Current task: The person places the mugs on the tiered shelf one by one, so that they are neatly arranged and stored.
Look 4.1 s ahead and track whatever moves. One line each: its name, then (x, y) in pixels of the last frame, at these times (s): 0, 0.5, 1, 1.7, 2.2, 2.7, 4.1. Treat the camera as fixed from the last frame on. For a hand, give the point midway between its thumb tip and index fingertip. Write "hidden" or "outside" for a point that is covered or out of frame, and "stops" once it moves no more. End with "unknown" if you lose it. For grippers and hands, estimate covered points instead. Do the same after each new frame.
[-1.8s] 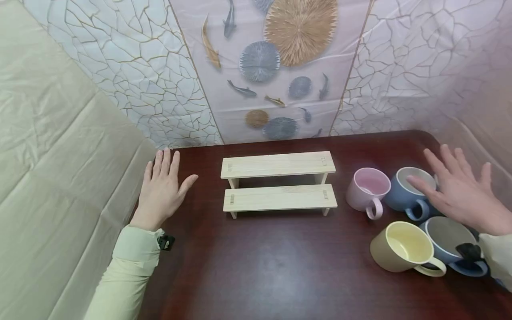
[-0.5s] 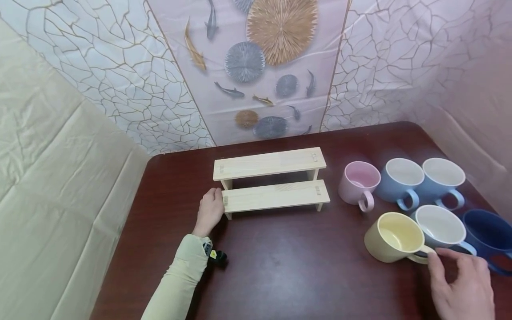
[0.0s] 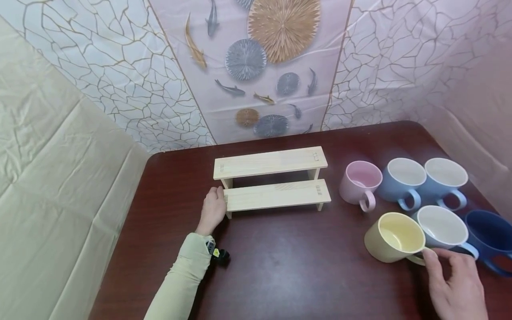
yellow mug: (395, 237) (391, 237) (385, 236) (375, 229) (339, 198) (308, 173) (251, 155)
right hand: (432, 250) (417, 256) (405, 258) (397, 244) (365, 211) (335, 183) (274, 156)

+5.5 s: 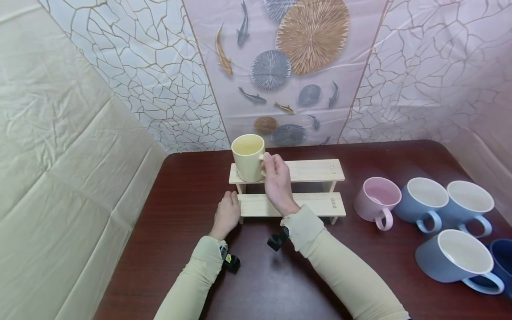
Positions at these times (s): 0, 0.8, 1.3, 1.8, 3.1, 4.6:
pink mug: (378, 199) (378, 199) (378, 199) (378, 199) (382, 199) (369, 181)
right hand: (269, 160) (268, 164) (337, 178) (402, 212) (391, 212) (389, 190)

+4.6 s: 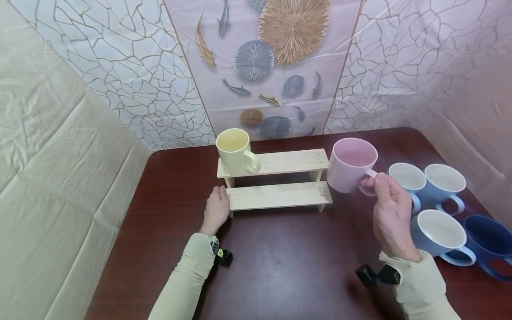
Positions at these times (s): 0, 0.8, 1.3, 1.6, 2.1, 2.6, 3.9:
pink mug: (351, 165) (319, 149) (302, 147) (297, 145) (281, 143) (272, 145) (270, 148)
right hand: (371, 176) (340, 157) (323, 151) (318, 148) (301, 146) (293, 150) (291, 156)

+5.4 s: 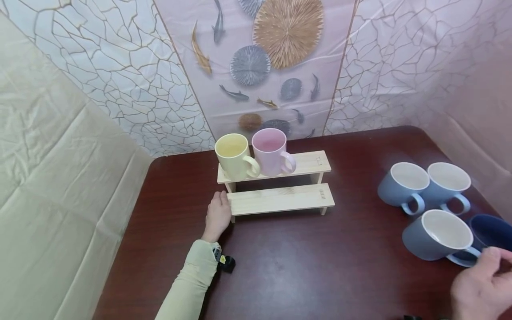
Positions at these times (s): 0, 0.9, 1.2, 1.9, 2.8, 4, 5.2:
light blue mug with white inside: (438, 236) (438, 235) (437, 235) (429, 235) (422, 235) (356, 183) (341, 153)
right hand: (492, 244) (490, 253) (486, 253) (455, 253) (442, 253) (383, 196) (369, 161)

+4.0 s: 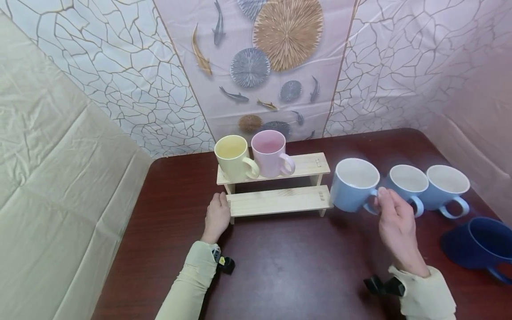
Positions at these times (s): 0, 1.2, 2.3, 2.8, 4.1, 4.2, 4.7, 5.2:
light blue mug with white inside: (354, 185) (340, 155) (320, 148) (314, 149) (307, 151) stops
right hand: (382, 198) (367, 163) (347, 153) (340, 154) (329, 157) (329, 157) (394, 175) outside

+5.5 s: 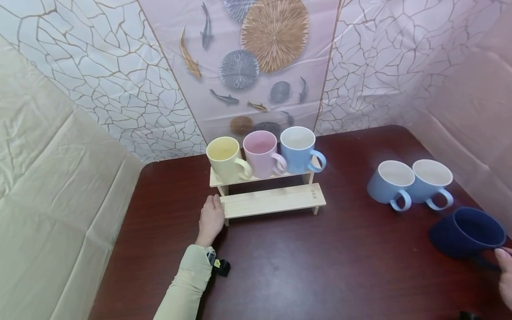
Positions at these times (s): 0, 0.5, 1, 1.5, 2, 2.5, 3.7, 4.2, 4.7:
dark navy mug: (468, 234) (465, 234) (460, 234) (446, 232) (403, 227) (357, 217) (304, 211) (291, 211) (272, 208)
right hand: (501, 245) (495, 247) (484, 252) (475, 244) (435, 236) (383, 222) (330, 216) (316, 215) (297, 212)

